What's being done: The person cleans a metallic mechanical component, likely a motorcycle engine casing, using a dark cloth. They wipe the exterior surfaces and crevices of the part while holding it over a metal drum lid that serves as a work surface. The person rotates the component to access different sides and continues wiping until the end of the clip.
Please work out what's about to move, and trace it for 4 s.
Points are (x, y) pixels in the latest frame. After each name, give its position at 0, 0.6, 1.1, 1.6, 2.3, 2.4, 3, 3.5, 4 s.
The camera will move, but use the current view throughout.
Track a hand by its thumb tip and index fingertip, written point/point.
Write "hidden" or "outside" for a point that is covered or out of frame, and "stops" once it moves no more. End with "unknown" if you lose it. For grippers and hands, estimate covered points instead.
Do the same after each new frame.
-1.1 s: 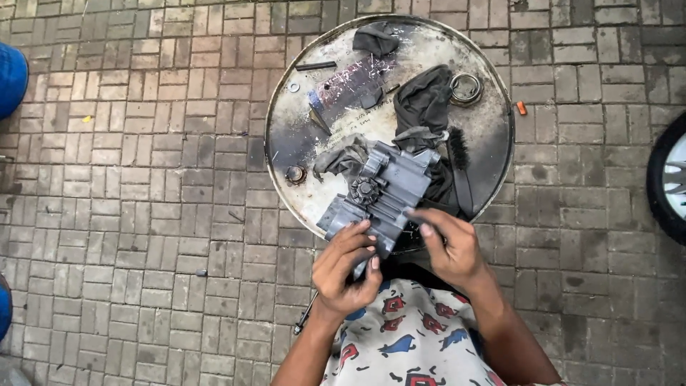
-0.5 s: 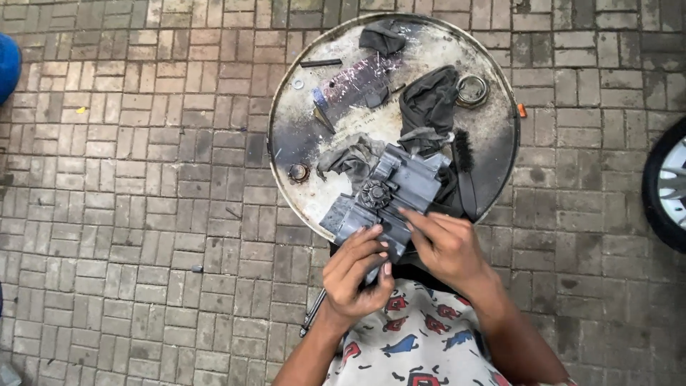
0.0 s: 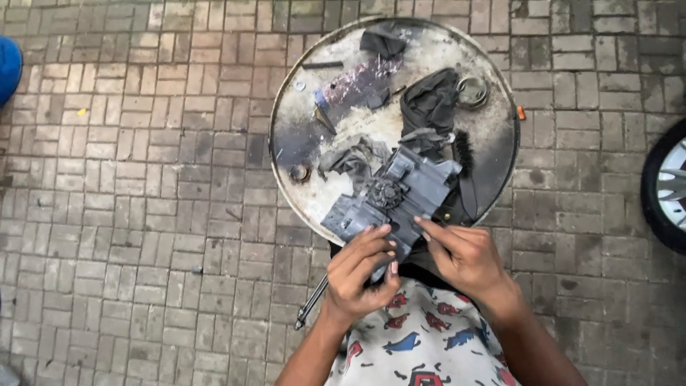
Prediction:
gray metal mechanical casing with shaft: (393, 202) (382, 192) (382, 193) (391, 195) (397, 197) (390, 192) (375, 188) (380, 181) (385, 179)
left hand: (397, 262)/(394, 257) (375, 240)/(376, 238) (385, 244)/(384, 241) (392, 252)/(390, 250) (391, 255)/(389, 255) (385, 251)/(384, 249) (366, 240)/(367, 239) (376, 234)/(376, 234) (380, 231)/(380, 230)
right hand: (430, 236)/(416, 219) (420, 218)/(402, 212) (408, 210)/(393, 201) (425, 222)/(413, 214) (426, 227)/(411, 219) (413, 219)/(400, 212) (421, 230)/(406, 217) (417, 230)/(407, 220) (419, 224)/(411, 216)

